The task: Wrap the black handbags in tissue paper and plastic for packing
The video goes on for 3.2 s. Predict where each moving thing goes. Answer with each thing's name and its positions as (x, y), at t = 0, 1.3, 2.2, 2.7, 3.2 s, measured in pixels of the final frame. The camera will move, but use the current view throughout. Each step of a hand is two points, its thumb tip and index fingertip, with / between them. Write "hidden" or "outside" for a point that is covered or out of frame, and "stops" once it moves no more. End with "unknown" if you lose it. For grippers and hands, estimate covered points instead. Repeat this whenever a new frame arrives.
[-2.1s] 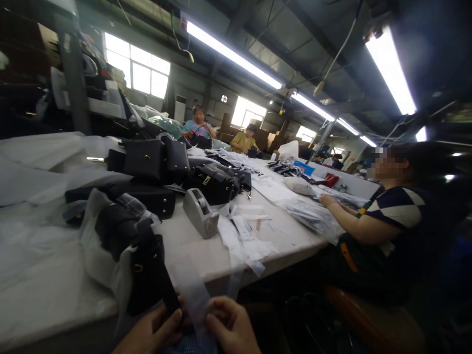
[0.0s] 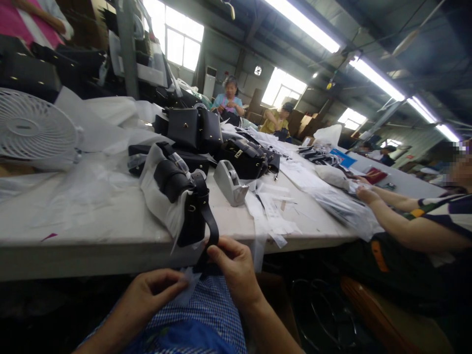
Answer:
black handbag wrapped in white tissue: (176, 197) (178, 195) (174, 185) (167, 178) (152, 187)
translucent wrapping strip: (188, 285) (204, 266) (201, 231) (178, 227) (149, 242)
left hand: (190, 282)/(189, 286) (208, 256)/(208, 253) (196, 224)/(189, 219) (180, 217)/(166, 218) (148, 226)/(145, 229)
right hand: (206, 247)/(202, 245) (214, 247)/(210, 229) (201, 220)/(198, 221) (181, 221)/(171, 228) (155, 226)/(156, 243)

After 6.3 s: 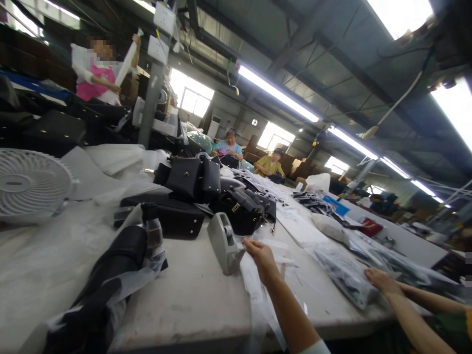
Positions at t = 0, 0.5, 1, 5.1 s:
black handbag wrapped in white tissue: hidden hidden (115, 278) (192, 255)
small piece of clear tape: (240, 247) (242, 266) outside hidden
right hand: (243, 239)/(241, 242) (238, 264)/(237, 269) outside unknown

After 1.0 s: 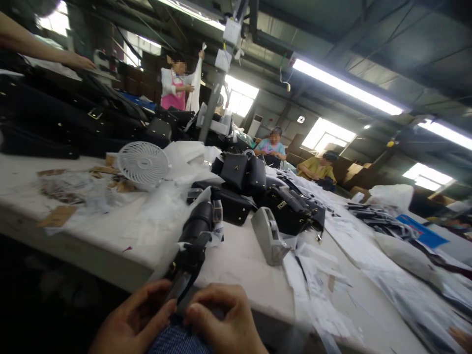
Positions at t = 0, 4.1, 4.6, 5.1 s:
black handbag wrapped in white tissue: (195, 236) (242, 237) stops
left hand: (174, 305)/(170, 289) (93, 183)/(97, 185) (103, 162)/(98, 167) (125, 124)/(122, 133)

